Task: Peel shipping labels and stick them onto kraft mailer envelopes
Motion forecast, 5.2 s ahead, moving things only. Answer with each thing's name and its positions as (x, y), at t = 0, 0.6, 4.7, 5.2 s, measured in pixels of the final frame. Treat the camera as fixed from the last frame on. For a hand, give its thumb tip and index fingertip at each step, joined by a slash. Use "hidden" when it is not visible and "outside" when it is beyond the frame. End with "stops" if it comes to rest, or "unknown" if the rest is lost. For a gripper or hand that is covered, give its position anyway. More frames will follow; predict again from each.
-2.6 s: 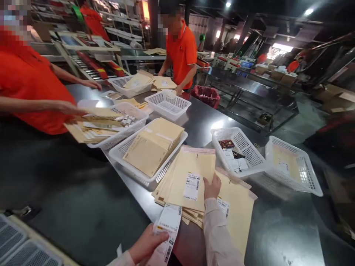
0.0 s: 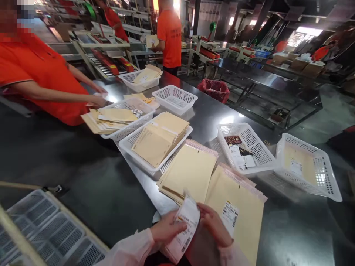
strip of white shipping labels: (182, 231) (175, 216) (168, 208) (179, 210)
kraft mailer envelope: hidden hidden (213, 180) (228, 208)
left hand: (186, 226)/(190, 221) (180, 200)/(181, 200) (164, 202)/(169, 209) (181, 200)/(180, 205)

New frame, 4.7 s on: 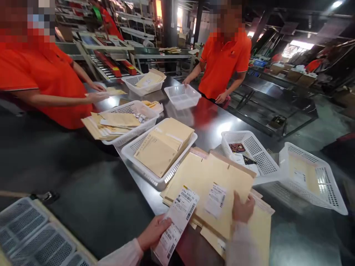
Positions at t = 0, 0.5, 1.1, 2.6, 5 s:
strip of white shipping labels: (176, 225) (187, 228) (179, 228) (183, 244) (186, 240)
kraft mailer envelope: (222, 194) (243, 229) (243, 229) hidden hidden
left hand: (172, 219)/(176, 225) (189, 216)/(188, 221) (189, 207)/(186, 208) unknown
right hand: (235, 192)/(244, 194) (189, 233)/(194, 207) (190, 197)/(190, 198) (188, 226)/(187, 217) (195, 261)/(200, 214)

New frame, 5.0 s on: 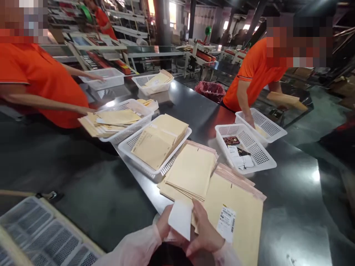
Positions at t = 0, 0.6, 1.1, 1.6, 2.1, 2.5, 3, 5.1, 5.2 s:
strip of white shipping labels: (180, 222) (178, 211) (174, 211) (169, 205) (173, 210) (177, 215) (173, 200) (199, 219) (195, 218)
kraft mailer envelope: (191, 170) (191, 170) (191, 170) (195, 165) (229, 212) (211, 205) (211, 205) hidden hidden
right hand: (188, 238)/(194, 200) (184, 192)/(184, 193) (193, 159)/(197, 157) (205, 166)/(210, 166) (215, 208)/(226, 203) (181, 201)/(182, 198) (189, 161)/(192, 162) (208, 210)/(203, 210) (201, 206)/(196, 204)

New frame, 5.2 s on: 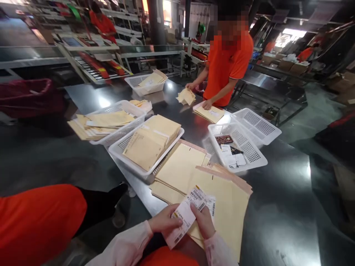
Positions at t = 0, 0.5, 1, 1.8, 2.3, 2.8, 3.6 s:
strip of white shipping labels: (184, 217) (166, 202) (168, 196) (170, 189) (167, 187) (165, 193) (163, 204)
kraft mailer envelope: (181, 167) (181, 167) (181, 167) (181, 167) (187, 172) (235, 220) (223, 193)
left hand: (184, 218)/(188, 207) (173, 183)/(169, 190) unknown
right hand: (189, 205)/(186, 203) (173, 183)/(174, 185) (181, 159)/(188, 153) (209, 194)/(216, 186) (206, 180)/(205, 181) (224, 213)/(233, 210) (171, 180)/(173, 184)

